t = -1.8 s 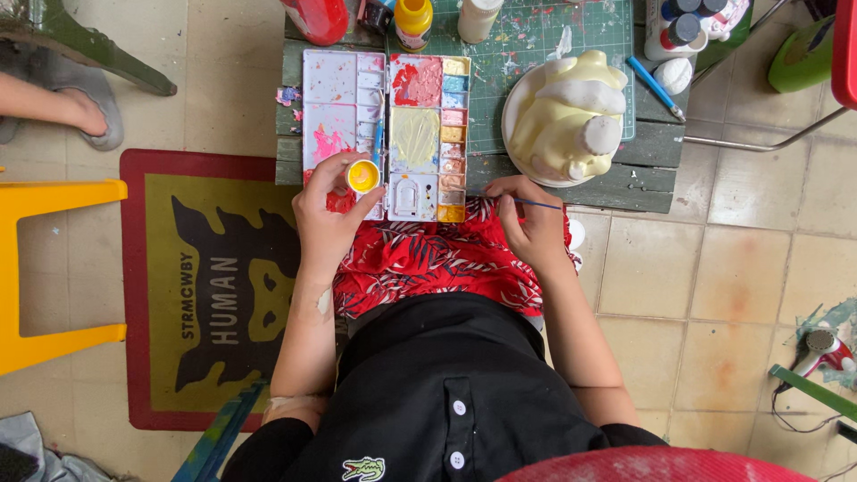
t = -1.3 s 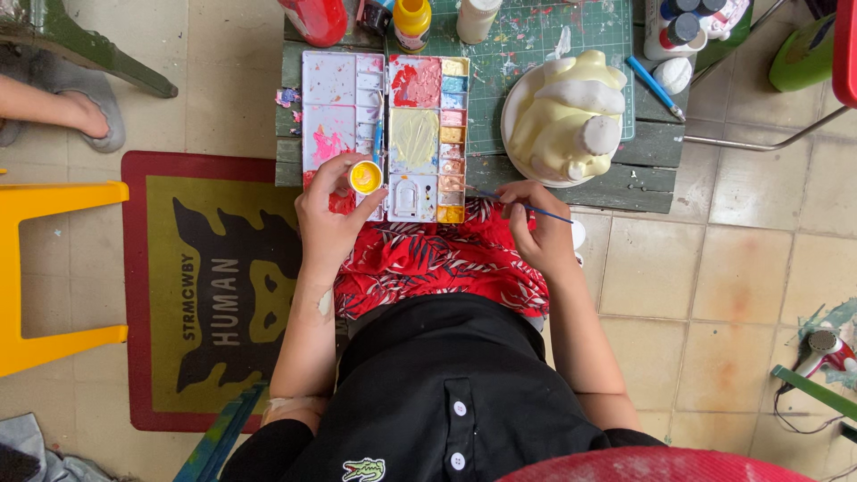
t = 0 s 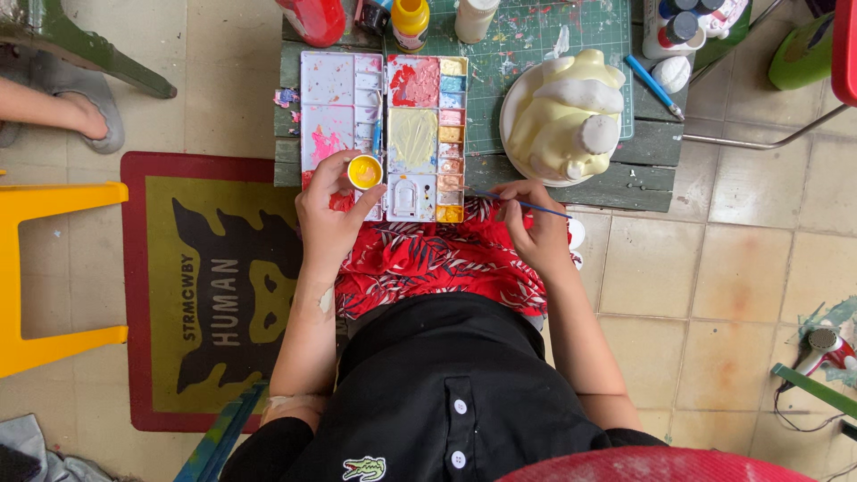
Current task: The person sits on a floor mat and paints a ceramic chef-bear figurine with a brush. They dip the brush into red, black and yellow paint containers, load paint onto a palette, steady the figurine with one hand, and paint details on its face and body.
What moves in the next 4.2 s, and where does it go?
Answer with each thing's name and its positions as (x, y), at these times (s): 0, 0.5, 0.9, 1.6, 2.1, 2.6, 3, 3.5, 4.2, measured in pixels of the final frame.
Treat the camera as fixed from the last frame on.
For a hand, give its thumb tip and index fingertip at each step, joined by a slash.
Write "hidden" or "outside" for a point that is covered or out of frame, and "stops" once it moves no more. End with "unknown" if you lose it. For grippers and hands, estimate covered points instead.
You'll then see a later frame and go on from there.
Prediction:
thin blue paintbrush: (522, 204) (519, 211) (519, 210) (533, 217) outside outside (448, 14) (430, 13) (450, 11)
white paint jar lid with yellow marks: (364, 171) (366, 174) (369, 176) (357, 137) (386, 30) (387, 27) (372, 49) (368, 67) (372, 54)
small yellow paint jar: (410, 21) (410, 21) (410, 21) (410, 21) (410, 21) (415, 26) (404, 49) (391, 63) (408, 59)
left hand: (382, 186)/(356, 155) (383, 188)/(357, 158) (387, 189)/(363, 158) (379, 153)/(343, 106) (407, 49)/(378, 10) (407, 53)/(388, 2) (394, 73)/(368, 28) (371, 29)/(359, 67) (383, 68)/(373, 26)
right hand: (509, 201)/(509, 195) (508, 209)/(503, 203) (508, 203)/(508, 196) (534, 220)/(522, 213) (410, 37)/outside (401, 57)/(426, 4) (412, 76)/(435, 58) (409, 84)/(423, 72) (403, 90)/(427, 49)

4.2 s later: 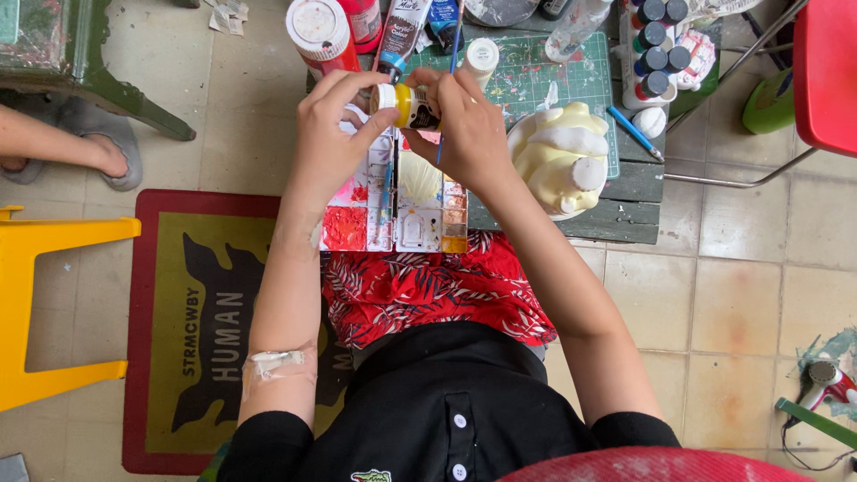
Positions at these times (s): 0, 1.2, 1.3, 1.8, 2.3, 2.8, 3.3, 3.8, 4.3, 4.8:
thin blue paintbrush: (453, 67) (655, 176) (631, 165) (627, 157) (564, 187) (532, 185) (520, 162) (565, 201) (524, 213) (528, 220)
white paint jar lid with yellow marks: (384, 103) (428, 68) stops
small yellow paint jar: (415, 107) (428, 85) stops
pale yellow ceramic chef figurine: (558, 159) (558, 159) (558, 159) (558, 165) (514, 254) (486, 253) (472, 243) (338, 210) (342, 208) (365, 209)
left hand: (392, 114)/(384, 79) (424, 85)/(429, 46) (426, 80)/(431, 42) (433, 136)/(422, 98) (453, 170)/(493, 186) (427, 193)/(469, 204) (417, 200)/(451, 197) (262, 193)/(311, 167) (281, 191)/(323, 170) (304, 189)/(338, 172)
right hand: (410, 133)/(432, 99) (574, 198)/(610, 182) (558, 198)/(587, 169) (565, 177)/(614, 173) (539, 259)/(570, 218) (520, 253)/(546, 210) (486, 213)/(521, 177) (565, 197)/(547, 188) (511, 206)/(497, 210) (512, 217)/(502, 214)

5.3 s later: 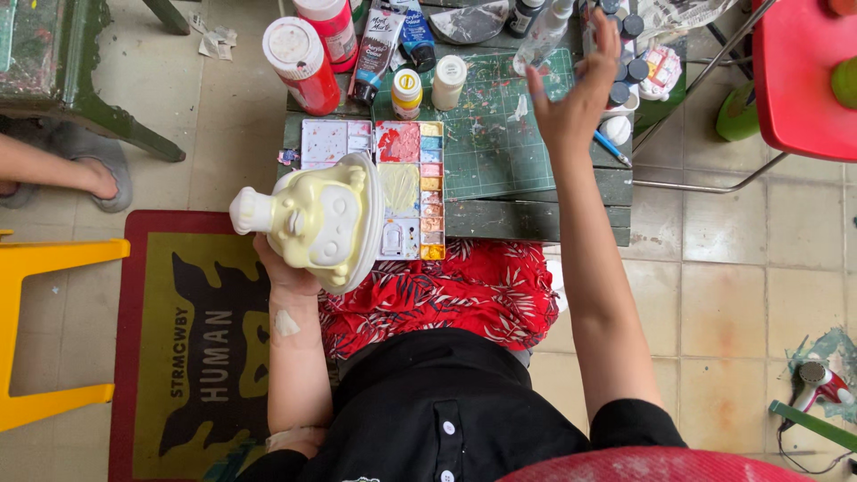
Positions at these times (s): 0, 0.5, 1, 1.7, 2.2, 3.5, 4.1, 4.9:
thin blue paintbrush: (593, 47) (533, 103) (467, 221) (468, 221) (467, 223) (565, 69) (508, 243) (492, 241)
pale yellow ceramic chef figurine: (316, 222) (308, 231) (314, 228) (321, 227) (323, 227) (318, 226) (341, 226) (370, 211)
clear spray bottle: (542, 39) (495, 158) (454, 238) (454, 240) (454, 241) (525, 82) stops
left hand: (263, 211)/(306, 190) (250, 219)/(296, 195) (248, 218)/(298, 191) (249, 220)/(300, 192) (250, 216)/(300, 189) (246, 221)/(296, 192) (279, 211)/(318, 191) (304, 194)/(351, 173)
right hand: (529, 55)/(579, 44) (494, 164)/(490, 94) (478, 243)/(466, 228) (478, 243)/(475, 231) (475, 243)/(474, 234) (493, 77)/(549, 47) (506, 232)/(498, 234) (478, 229)/(471, 231)

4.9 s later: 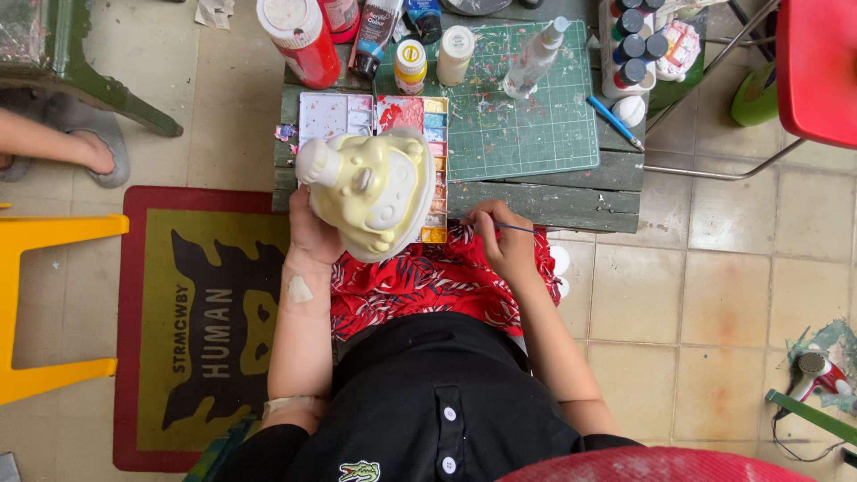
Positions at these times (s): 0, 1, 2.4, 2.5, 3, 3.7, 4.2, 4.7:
thin blue paintbrush: (495, 225) (628, 213) (598, 185) (603, 190) (601, 217) (602, 228) stops
pale yellow ceramic chef figurine: (371, 191) (536, 202) (519, 159) (520, 155) (517, 156) (517, 166) stops
left hand: (304, 173)/(352, 151) (524, 154)/(539, 164) (467, 196)/(467, 172) (466, 195)/(464, 172) (465, 200)/(460, 179) (466, 207)/(464, 186) stops
right hand: (481, 213)/(474, 214) (623, 231)/(621, 209) (586, 186)/(594, 169) (597, 196)/(608, 177) (612, 215)/(597, 208) (584, 212)/(579, 208) stops

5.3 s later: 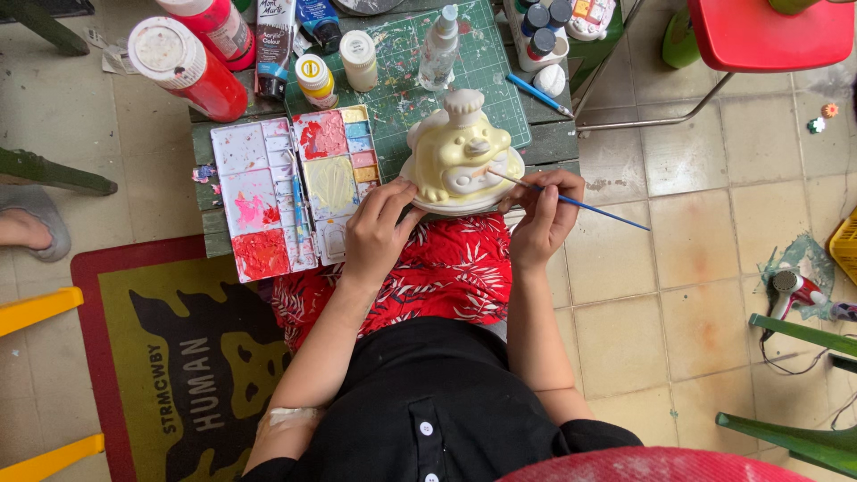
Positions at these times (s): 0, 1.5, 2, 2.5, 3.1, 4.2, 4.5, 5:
thin blue paintbrush: (569, 199) (568, 200) (570, 202) (573, 201) (581, 214) (561, 218) (561, 218) (556, 224)
right hand: (550, 188)/(544, 182) (551, 186)/(545, 180) (552, 187)/(546, 181) (557, 186)/(550, 181) (566, 197)/(561, 189) (544, 196)/(539, 188) (544, 197)/(539, 189) (534, 203)/(531, 195)

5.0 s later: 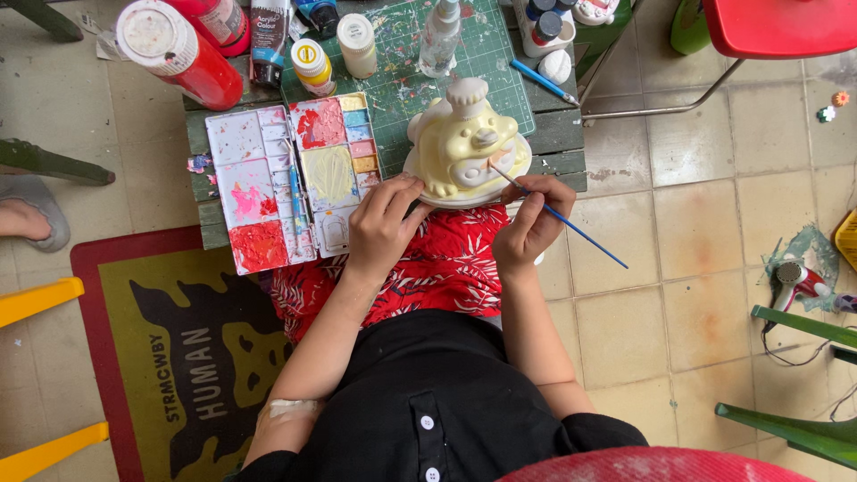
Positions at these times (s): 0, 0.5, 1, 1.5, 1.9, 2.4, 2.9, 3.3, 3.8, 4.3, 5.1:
thin blue paintbrush: (558, 216) (542, 223) (537, 218) (539, 214) (545, 214) (552, 216) (558, 214) (547, 227) (535, 223) (539, 222) (551, 228)
right hand: (536, 194)/(533, 186) (517, 199)/(516, 192) (509, 194)/(506, 187) (514, 193)/(512, 185) (522, 192)/(518, 185) (530, 191)/(523, 184) (539, 191)/(531, 182) (529, 205)/(524, 197) (510, 196)/(507, 191) (517, 197)/(514, 189) (526, 203)/(522, 197)

